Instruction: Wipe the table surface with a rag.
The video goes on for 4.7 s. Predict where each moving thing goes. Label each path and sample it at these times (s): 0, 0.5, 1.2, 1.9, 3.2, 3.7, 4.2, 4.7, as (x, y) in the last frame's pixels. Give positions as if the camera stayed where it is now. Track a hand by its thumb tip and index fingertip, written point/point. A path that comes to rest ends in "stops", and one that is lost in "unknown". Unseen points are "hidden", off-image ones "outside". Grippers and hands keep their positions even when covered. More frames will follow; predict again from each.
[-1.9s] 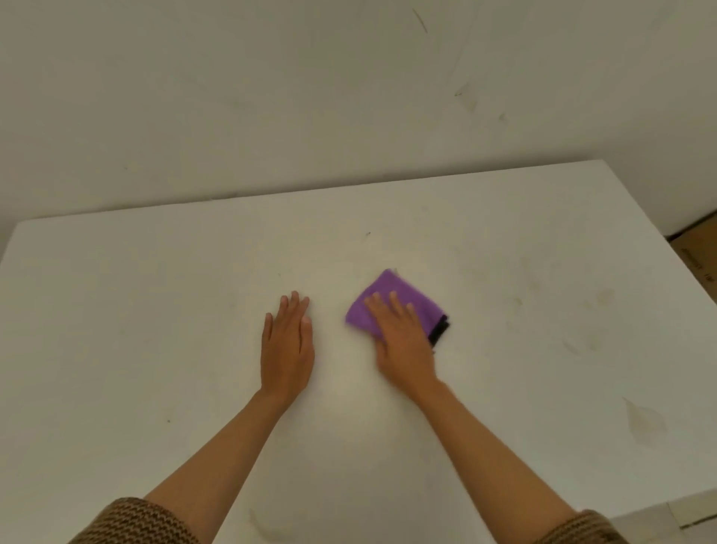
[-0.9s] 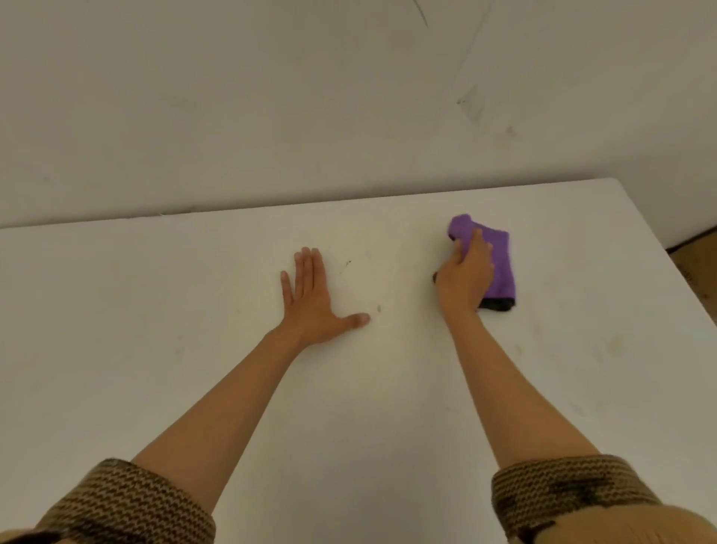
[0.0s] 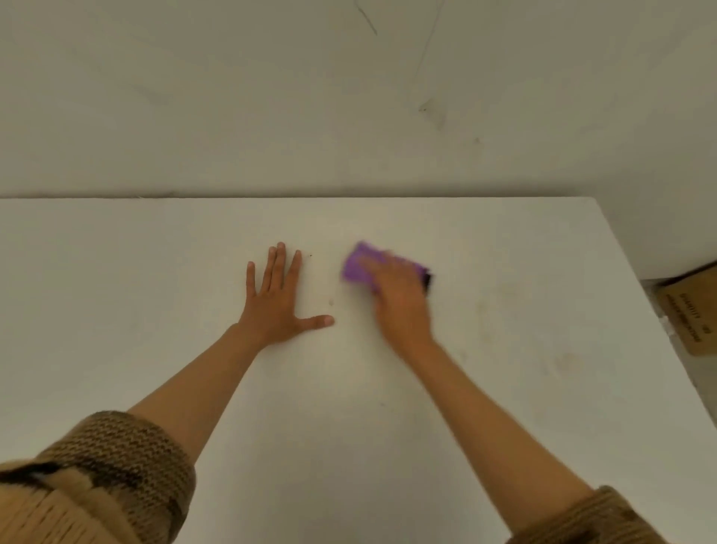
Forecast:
purple rag with black trim: (387, 270) (519, 312) (516, 374) (450, 449) (432, 456) (497, 493) (400, 377) (444, 250)
left hand: (336, 319)/(298, 249) (353, 387)/(332, 338) (274, 506)/(266, 437) outside outside/(298, 505) outside/(515, 471) (439, 386)/(406, 354) (426, 264)/(431, 240)
right hand: (381, 284)/(366, 264) (497, 312)/(503, 289) (492, 373)/(496, 344) (424, 459)/(429, 421) (452, 509)/(412, 466) (522, 519)/(497, 479) (614, 435)/(603, 400) (620, 355)/(604, 330)

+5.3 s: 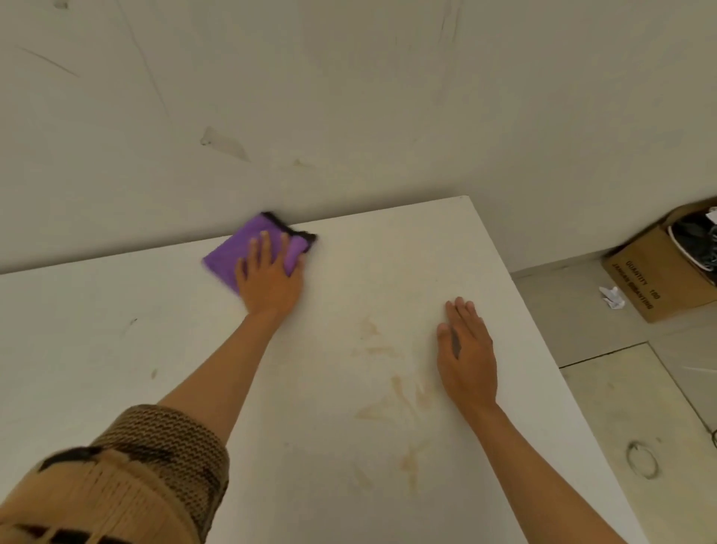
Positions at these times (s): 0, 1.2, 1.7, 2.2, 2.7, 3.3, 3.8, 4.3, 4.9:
purple rag with black trim: (258, 252) (366, 251) (372, 358) (373, 412) outside outside (564, 467) (575, 445) (316, 515)
left hand: (299, 258)/(276, 234) (375, 250)/(354, 253) (397, 375)/(375, 339) (272, 479)/(281, 442) outside/(253, 499) (341, 529)/(351, 473) (385, 526)/(386, 469) (367, 520)/(371, 464) outside/(237, 489)
right hand: (446, 324)/(451, 300) (478, 332)/(464, 315) (499, 372)/(482, 381) (354, 470)/(343, 432) outside outside (579, 513)/(542, 462) (554, 465)/(547, 426) outside/(302, 538)

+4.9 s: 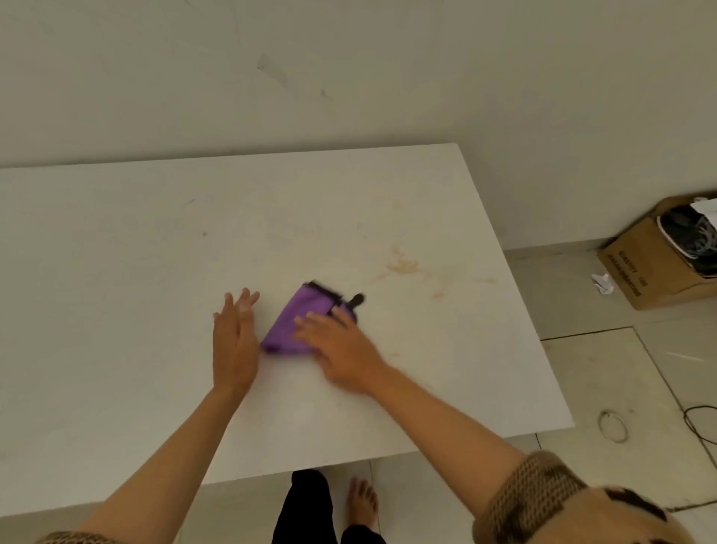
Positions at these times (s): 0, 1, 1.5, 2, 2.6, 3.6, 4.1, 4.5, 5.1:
purple rag with black trim: (310, 321) (371, 260) (502, 236) (522, 223) (386, 269) (445, 255) (421, 297) (444, 245) (336, 180)
left hand: (242, 306)/(259, 292) (406, 270)/(372, 258) (527, 257)/(512, 235) (508, 223)/(505, 202) (353, 269)/(341, 255) (332, 274)/(327, 264) (383, 287)/(369, 267) (313, 259)/(303, 244) (300, 200)/(293, 185)
right hand: (313, 352)/(299, 338) (518, 323)/(537, 309) (508, 325)/(535, 308) (523, 316)/(540, 294) (435, 256)/(421, 249) (444, 273)/(437, 266) (439, 318)/(422, 307) (442, 262)/(446, 247) (320, 187)/(328, 170)

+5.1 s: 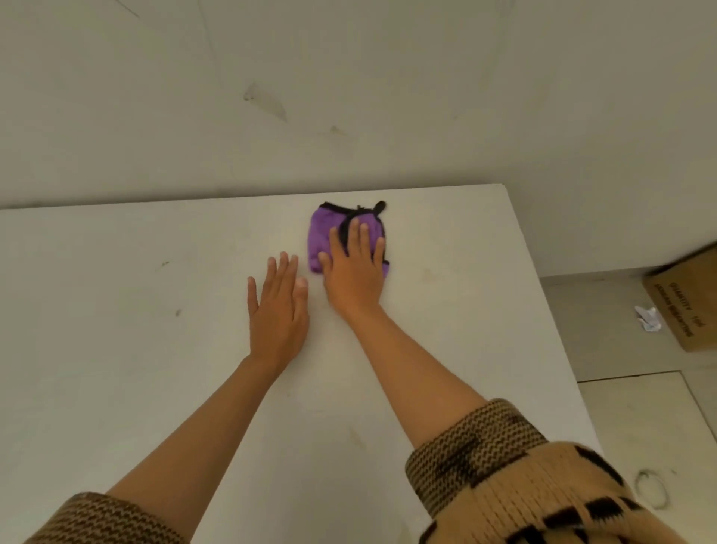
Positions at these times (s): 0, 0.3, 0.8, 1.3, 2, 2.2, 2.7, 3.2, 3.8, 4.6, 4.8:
purple rag with black trim: (347, 240) (464, 267) (445, 416) (562, 388) outside outside (561, 470) (603, 387) (406, 394) (312, 476) outside
left hand: (298, 281)/(291, 253) (359, 291)/(352, 260) (403, 388)/(388, 342) (341, 526)/(323, 460) outside outside (614, 505)/(512, 444) (620, 412)/(573, 351) (463, 404)/(395, 373) (354, 496)/(320, 458) outside/(424, 534)
right hand: (327, 251)/(338, 225) (445, 280)/(450, 260) (459, 444)/(436, 414) (565, 423)/(552, 384) outside/(497, 536) outside (627, 524)/(625, 473) (608, 515)/(621, 465) (590, 461)/(593, 418) (580, 468)/(570, 425) (445, 523)/(429, 472)

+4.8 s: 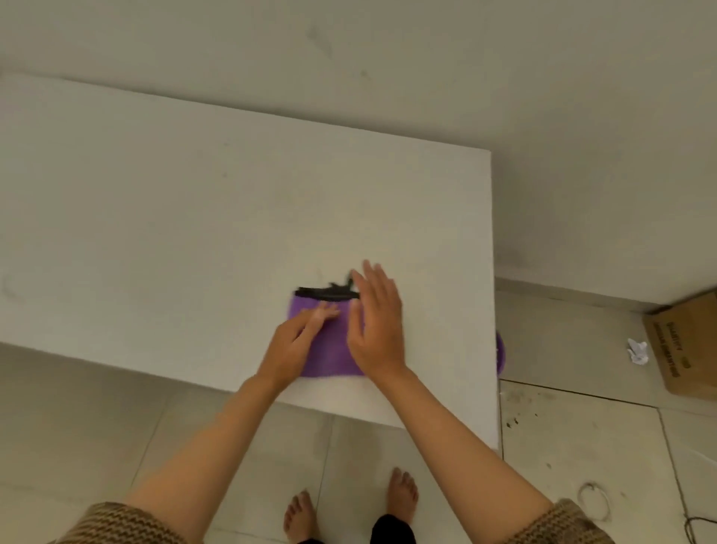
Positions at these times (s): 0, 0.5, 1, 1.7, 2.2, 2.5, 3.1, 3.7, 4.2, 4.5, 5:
purple rag with black trim: (330, 333) (440, 391) (247, 357) (245, 308) (469, 195) (325, 201) (372, 172) (150, 282) (162, 304) (106, 264) (264, 216)
left hand: (325, 313)/(343, 313) (250, 332)/(260, 312) (183, 321)/(196, 302) (206, 260)/(216, 245) (293, 219)/(296, 205) (293, 208)/(292, 197) (240, 212)/(243, 200) (170, 276)/(148, 251) (186, 304)/(167, 269) (129, 261)/(102, 238) (276, 221)/(279, 196)
right hand: (356, 298)/(355, 269) (405, 360)/(439, 328) (195, 353)/(210, 331) (193, 335)/(195, 291) (444, 177)/(473, 168) (299, 215)/(296, 191) (349, 167)/(360, 151) (259, 218)/(249, 216) (245, 225)/(242, 228) (243, 223)/(245, 228) (311, 174)/(306, 164)

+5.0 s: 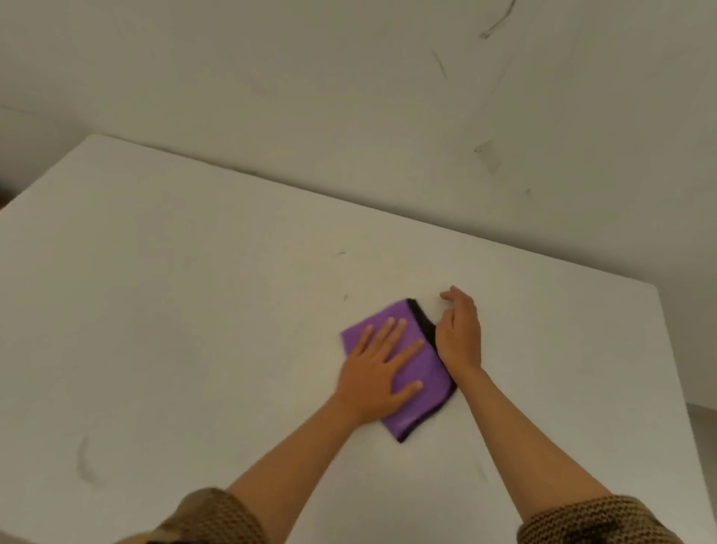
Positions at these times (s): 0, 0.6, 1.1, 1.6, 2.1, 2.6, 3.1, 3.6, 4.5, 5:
purple rag with black trim: (399, 368) (378, 242) (440, 259) (223, 312) outside (24, 303) (13, 293) (93, 323) (243, 227) (60, 169)
left hand: (418, 382)/(415, 339) (404, 241)/(379, 223) (308, 259)/(307, 242) (70, 323)/(78, 300) outside outside outside (119, 337)/(120, 299) (248, 250)/(259, 220) (84, 182)/(67, 154)
right hand: (455, 313)/(444, 296) (466, 308)/(455, 288) (423, 256)/(446, 236) (200, 328)/(213, 294) outside outside/(1, 284) outside/(2, 275) (121, 273)/(123, 265) (254, 234)/(268, 225) (238, 228)/(252, 221)

